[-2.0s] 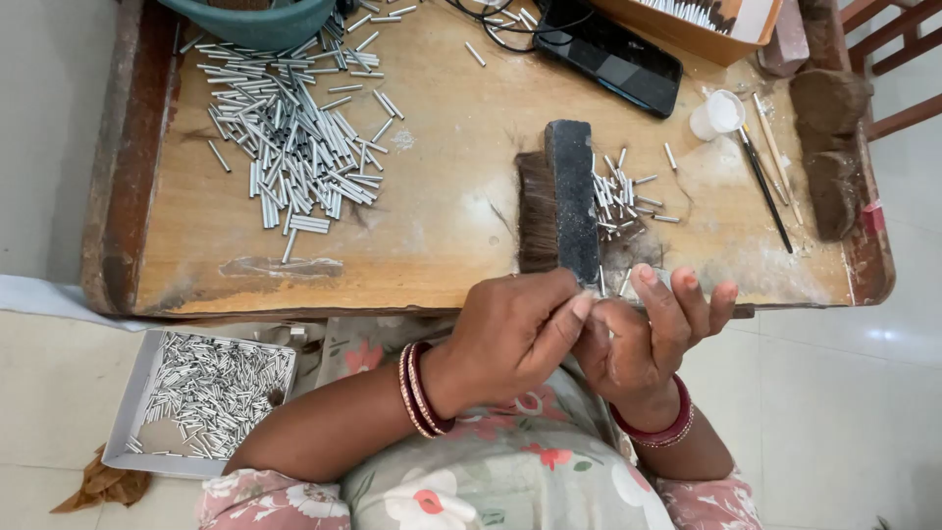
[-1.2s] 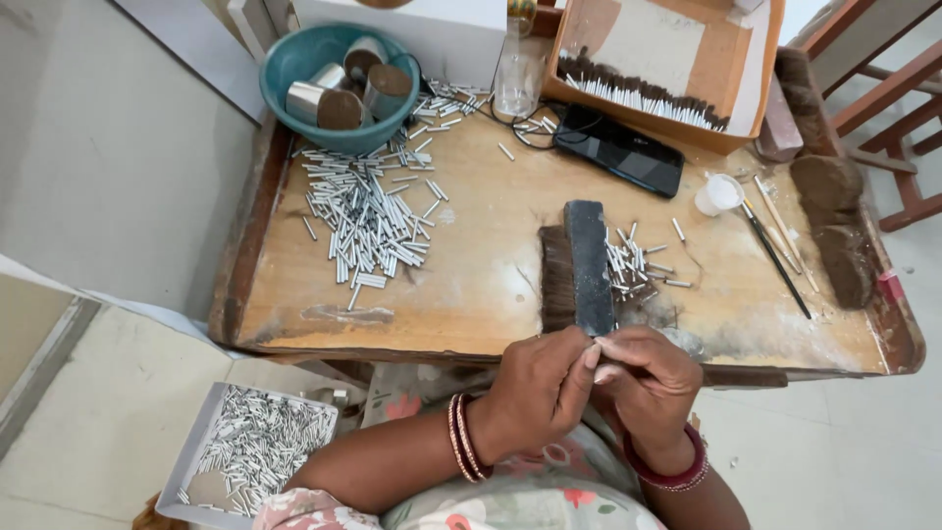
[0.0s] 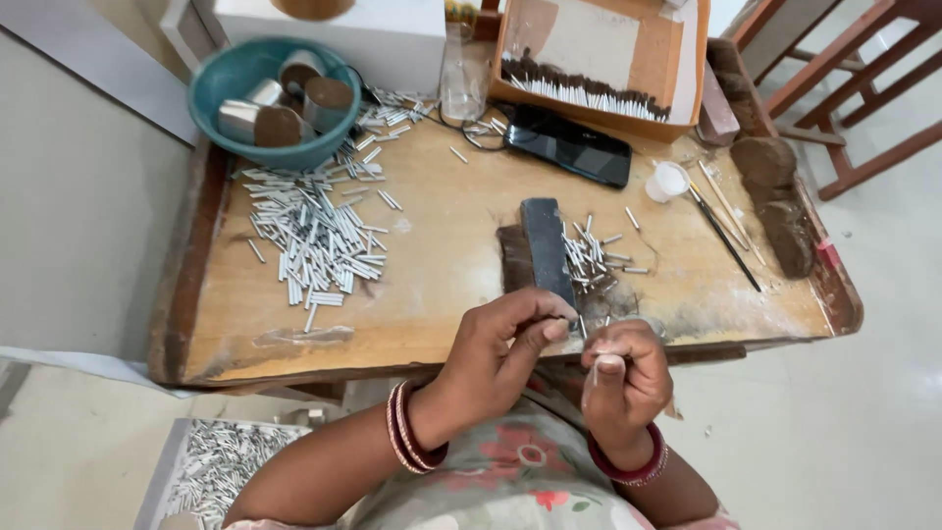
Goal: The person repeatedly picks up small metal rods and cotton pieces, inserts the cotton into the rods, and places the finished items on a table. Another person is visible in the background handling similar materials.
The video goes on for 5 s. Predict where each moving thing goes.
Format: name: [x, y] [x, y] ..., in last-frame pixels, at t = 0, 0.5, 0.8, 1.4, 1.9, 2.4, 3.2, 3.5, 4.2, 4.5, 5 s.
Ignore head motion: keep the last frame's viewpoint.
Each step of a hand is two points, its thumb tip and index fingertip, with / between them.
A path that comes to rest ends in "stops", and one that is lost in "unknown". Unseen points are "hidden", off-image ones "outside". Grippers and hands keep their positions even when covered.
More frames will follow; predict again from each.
small silver metal tube: [561, 319] [566, 339] [564, 347] [558, 354] [558, 366] [555, 363] hidden hidden hidden hidden hidden
left hand: [558, 324]/[563, 315] [546, 331]/[556, 328] [543, 335]/[552, 340] [538, 352]/[545, 343] [540, 364]/[551, 354] [544, 363]/[551, 358] [505, 320]/[474, 254] [530, 330]/[494, 247] [481, 324]/[480, 283] [497, 324]/[488, 313] [525, 333]/[516, 339]
right hand: [611, 357]/[607, 349] [595, 356]/[595, 343] [574, 356]/[595, 350] [568, 364]/[586, 355] [571, 361]/[579, 361] [562, 360]/[571, 358] [587, 283]/[598, 270] [544, 330]/[553, 313] [510, 308]/[522, 314] [513, 314]/[518, 313] [543, 339]/[557, 340]

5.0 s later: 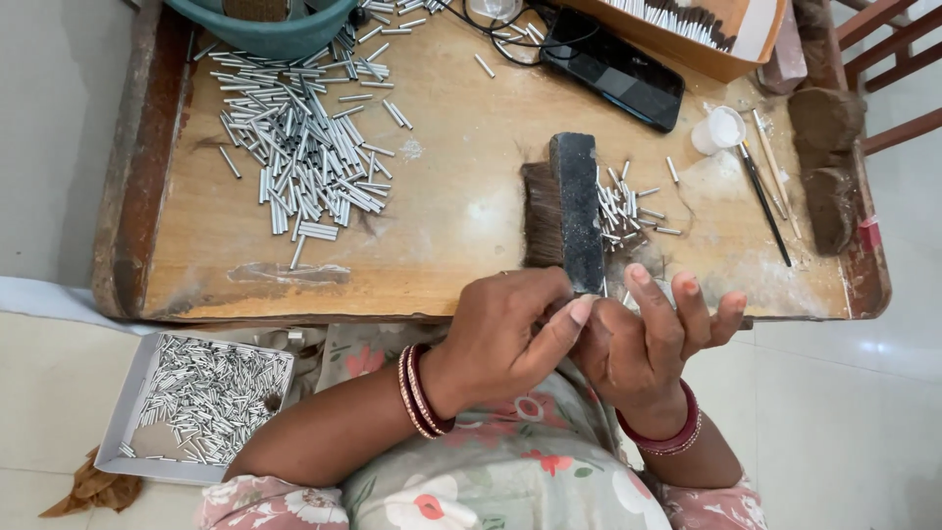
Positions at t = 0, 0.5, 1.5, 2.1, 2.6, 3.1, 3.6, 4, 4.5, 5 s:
small silver metal tube: hidden hidden hidden [617, 316] [623, 338] [622, 346] [616, 352] [615, 350] hidden hidden
left hand: [582, 309]/[567, 312] [547, 315]/[545, 322] [356, 165]/[360, 155] [599, 308]/[603, 307] [597, 323]/[606, 322] [601, 344]/[607, 335] [599, 351]/[607, 345] [594, 350]/[594, 343] [544, 304]/[559, 179] [577, 285]/[555, 199]
right hand: [592, 312]/[604, 313] [625, 321]/[616, 316] [683, 327]/[681, 309] [654, 344]/[648, 324] [640, 349]/[655, 348] [630, 353]/[652, 349] [618, 350]/[636, 344] [614, 346]/[632, 346] [608, 277]/[623, 253] [587, 289]/[598, 274]

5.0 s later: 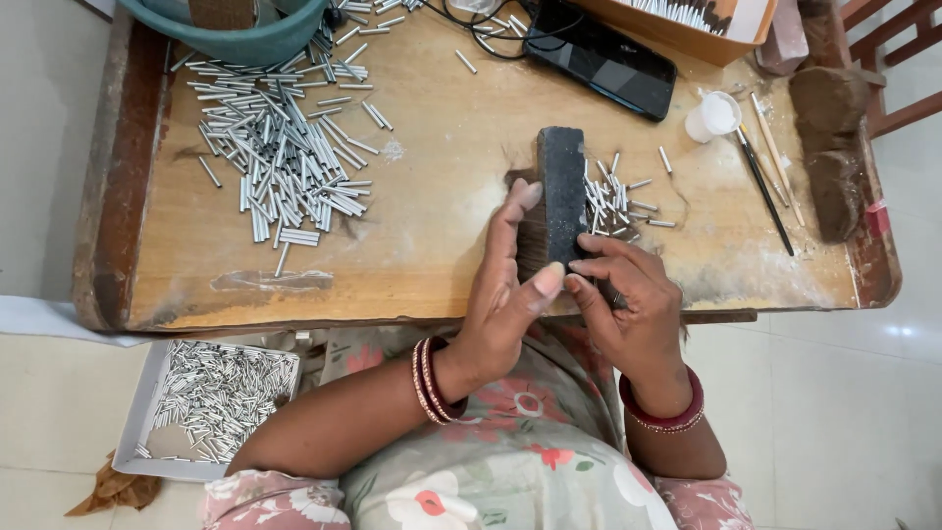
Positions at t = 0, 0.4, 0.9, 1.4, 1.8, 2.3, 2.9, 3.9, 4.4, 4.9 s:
left hand: [552, 276]/[533, 188] [492, 252]/[514, 175] [497, 262]/[525, 183] [489, 244]/[452, 179] [518, 290]/[510, 261] [525, 291]/[513, 253] [563, 318]/[550, 323] [444, 217]/[453, 204] [368, 140]/[363, 125] [489, 224]/[509, 206]
right hand: [571, 279]/[583, 264] [540, 292]/[537, 259] [572, 282]/[579, 257] [545, 275]/[545, 262] [534, 273]/[541, 269] [581, 294]/[588, 284] [577, 308]/[577, 313] [615, 333]/[620, 312] [635, 322]/[639, 304] [630, 323]/[632, 308]

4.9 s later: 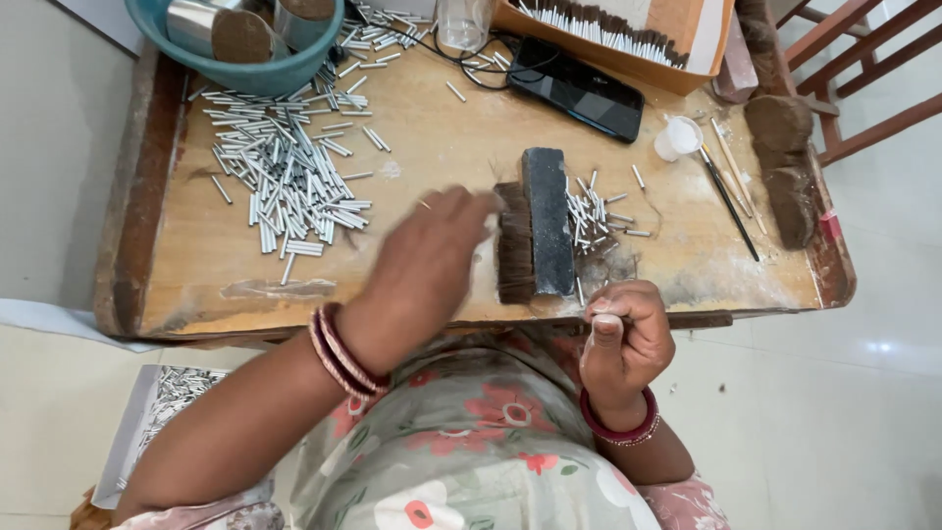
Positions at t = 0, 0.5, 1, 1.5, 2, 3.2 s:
small silver metal tube: hidden [582, 311] [588, 327] [583, 335] [580, 337] [572, 331]
left hand: [475, 234]/[492, 217] [562, 304]/[569, 300] [569, 325]/[578, 319] [563, 334]/[572, 324] [561, 336]/[570, 322] [562, 339]/[562, 319]
right hand: [603, 319]/[606, 308] [613, 328]/[608, 312] [589, 328]/[608, 327] [589, 344]/[609, 337] [579, 343]/[599, 331] [582, 348]/[615, 305]

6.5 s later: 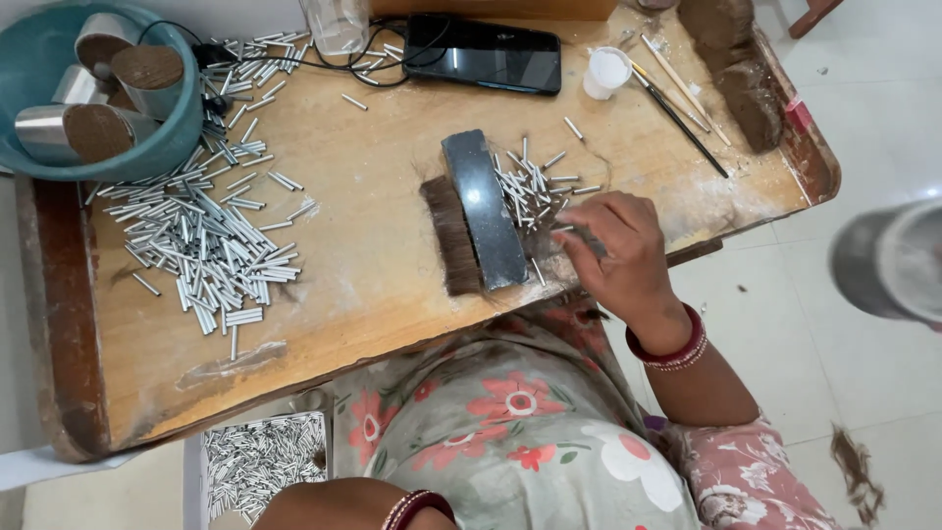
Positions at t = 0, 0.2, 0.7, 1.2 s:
left hand: outside outside/[255, 515] [339, 369]/[288, 356] [384, 259]/[342, 232]
right hand: [558, 239]/[563, 226] [551, 275]/[559, 256] [682, 217]/[731, 192] [703, 205]/[728, 185]

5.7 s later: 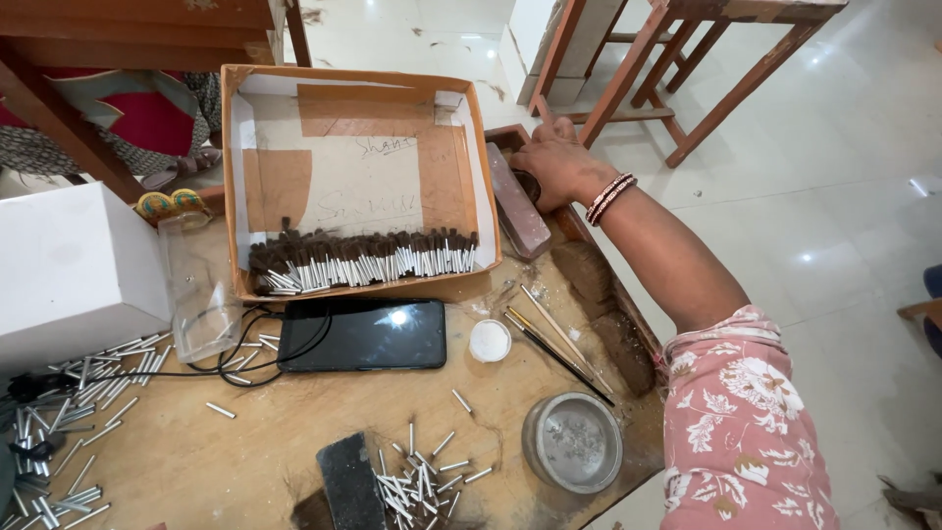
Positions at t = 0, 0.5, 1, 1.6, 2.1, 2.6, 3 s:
thick bundle of brown bristle hair: [527, 177] [528, 177] [536, 181] [576, 154] [608, 205] [604, 221] [604, 228]
right hand: [547, 208]/[516, 168] [542, 196]/[516, 172] [544, 199]/[530, 177] [570, 180]/[561, 154] [584, 235]/[577, 201] [584, 241]/[584, 206] [577, 250]/[577, 212]

